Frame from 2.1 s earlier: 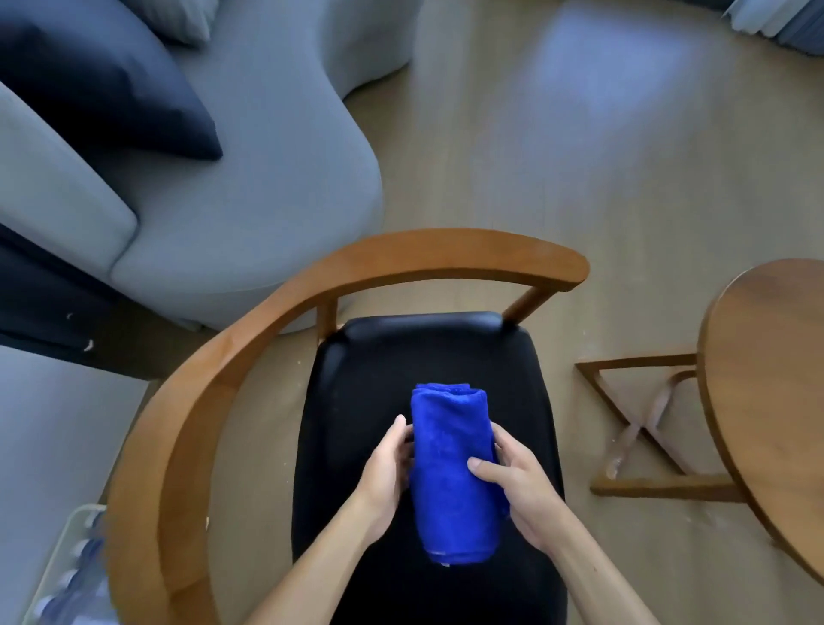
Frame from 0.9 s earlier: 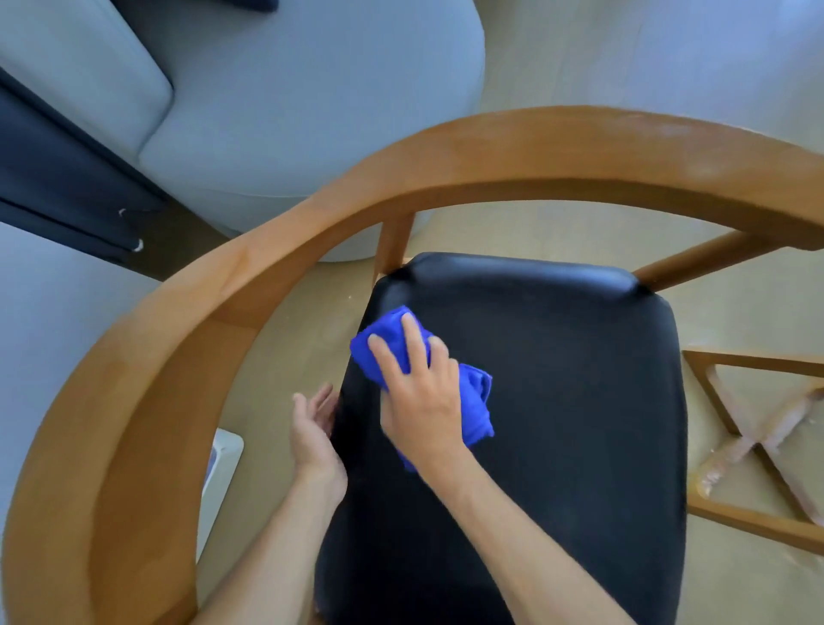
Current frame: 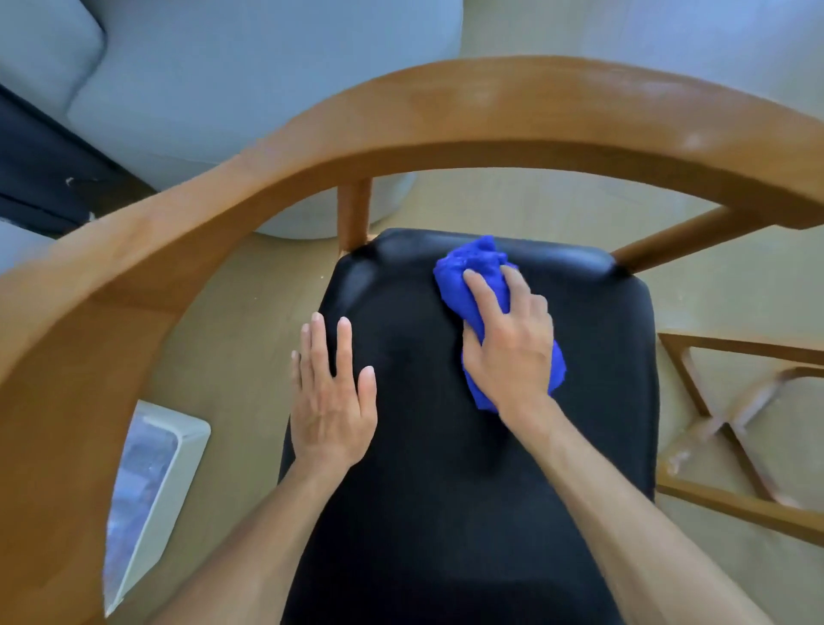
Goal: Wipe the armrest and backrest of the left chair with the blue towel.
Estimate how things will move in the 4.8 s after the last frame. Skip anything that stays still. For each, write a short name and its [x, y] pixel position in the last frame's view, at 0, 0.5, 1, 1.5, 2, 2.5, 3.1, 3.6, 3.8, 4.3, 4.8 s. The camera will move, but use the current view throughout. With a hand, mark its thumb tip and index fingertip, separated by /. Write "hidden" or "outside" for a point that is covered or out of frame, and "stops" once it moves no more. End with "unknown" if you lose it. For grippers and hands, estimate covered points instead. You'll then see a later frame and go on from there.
blue towel: [496, 322] [519, 394] [513, 500] [618, 314] [478, 383] [629, 331] [576, 561] [594, 575] outside [471, 561] [450, 566]
left hand: [363, 369]/[338, 326] [364, 369]/[339, 326] [365, 366]/[337, 325] [366, 370]/[338, 327] [365, 370]/[335, 329] [363, 369]/[337, 327] [416, 418]/[410, 362] [421, 417]/[410, 361] [418, 420]/[410, 360] [411, 413]/[415, 359] [414, 414]/[417, 358]
right hand: [477, 317]/[476, 273] [527, 381]/[480, 367] [515, 505]/[475, 484] [630, 311]/[645, 261] [467, 403]/[455, 356] [641, 323]/[630, 274] [592, 541]/[544, 552] [605, 608]/[566, 565] outside [476, 581]/[432, 544] [449, 623]/[457, 542]

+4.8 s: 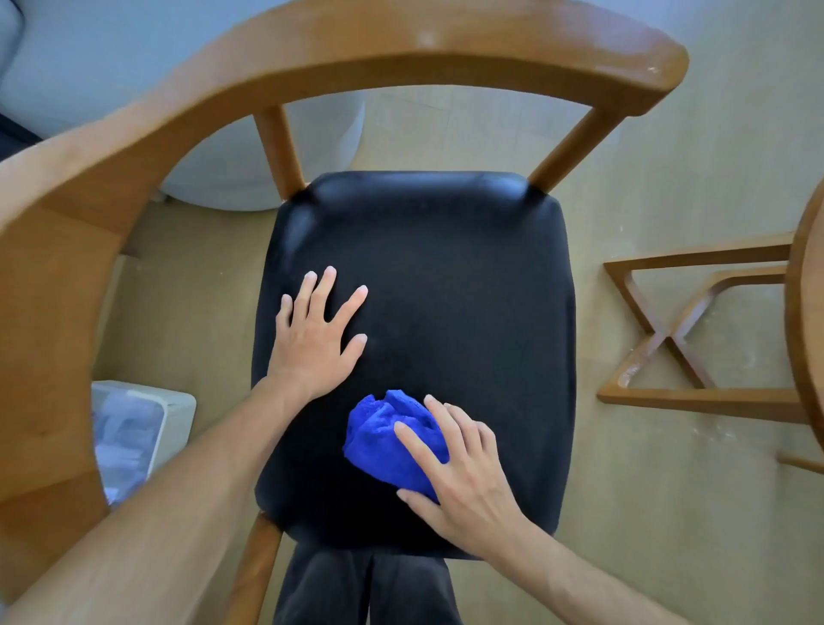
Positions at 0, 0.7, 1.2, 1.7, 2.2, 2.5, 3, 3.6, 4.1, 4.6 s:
blue towel: [399, 445] [398, 462] [519, 340] [353, 523] [548, 367] [525, 547] [751, 390] hidden hidden hidden
left hand: [361, 332]/[358, 283] [360, 332]/[357, 283] [357, 332]/[356, 287] [358, 332]/[356, 285] [357, 335]/[355, 289] [359, 333]/[357, 285] [670, 308]/[649, 309] unknown
right hand: [402, 487]/[403, 425] [371, 482]/[393, 447] [514, 317]/[538, 319] [346, 534]/[339, 532] [549, 367]/[559, 350] [535, 573]/[520, 540] [697, 397]/[786, 341] unknown

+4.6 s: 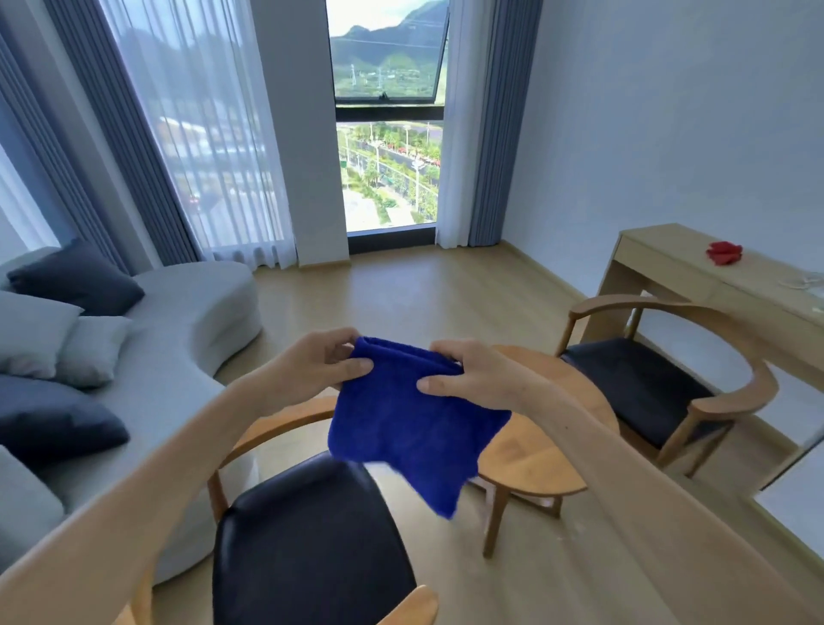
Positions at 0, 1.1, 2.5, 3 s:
blue towel: [412, 419] [584, 348] [602, 307] [598, 299]
left hand: [369, 360]/[375, 360] [559, 297]/[552, 309] [578, 308]/[582, 307] [578, 285]/[571, 289]
right hand: [416, 378]/[418, 374] [611, 320]/[598, 316] [618, 294]/[619, 288] [610, 282]/[607, 277]

